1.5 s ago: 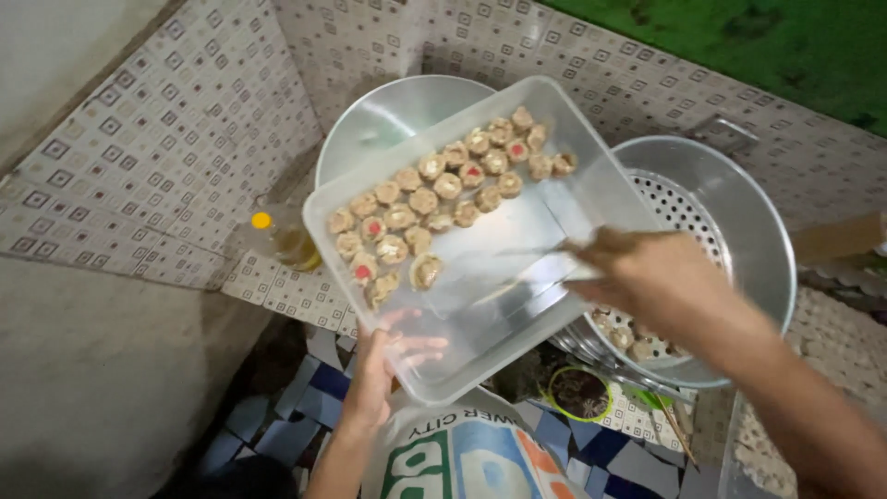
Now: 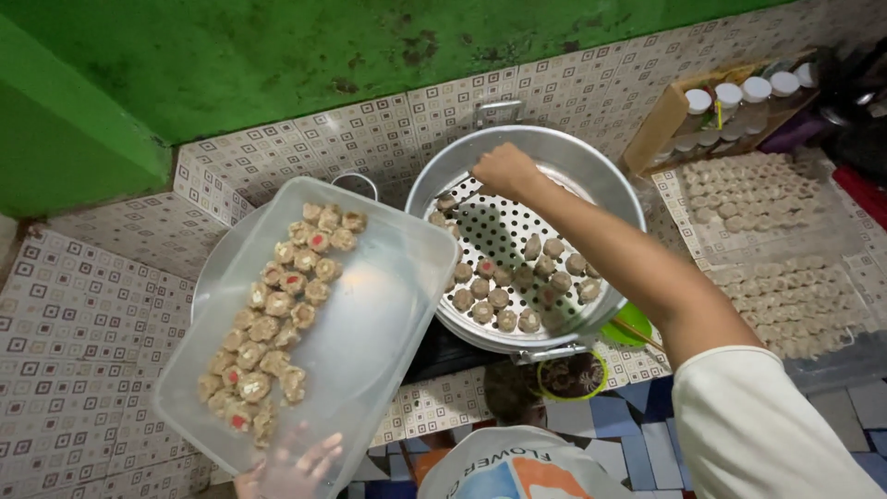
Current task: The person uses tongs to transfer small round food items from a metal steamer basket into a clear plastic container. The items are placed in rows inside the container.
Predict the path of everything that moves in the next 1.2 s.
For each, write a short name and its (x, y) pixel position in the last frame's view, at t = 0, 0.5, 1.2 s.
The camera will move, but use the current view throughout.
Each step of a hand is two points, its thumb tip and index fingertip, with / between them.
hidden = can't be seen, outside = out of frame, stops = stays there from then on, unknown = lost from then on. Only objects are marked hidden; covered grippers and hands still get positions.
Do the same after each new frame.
clear plastic container: (308, 340) (334, 337) (335, 342)
metal tongs: (467, 195) (496, 115) (377, 333)
small round dumpling: (445, 202) (420, 112) (312, 371)
left hand: (268, 460)/(301, 423) (281, 468)/(322, 434) (289, 467)/(320, 438)
right hand: (483, 188)/(501, 186) (525, 147)/(521, 116) (401, 341)/(382, 300)

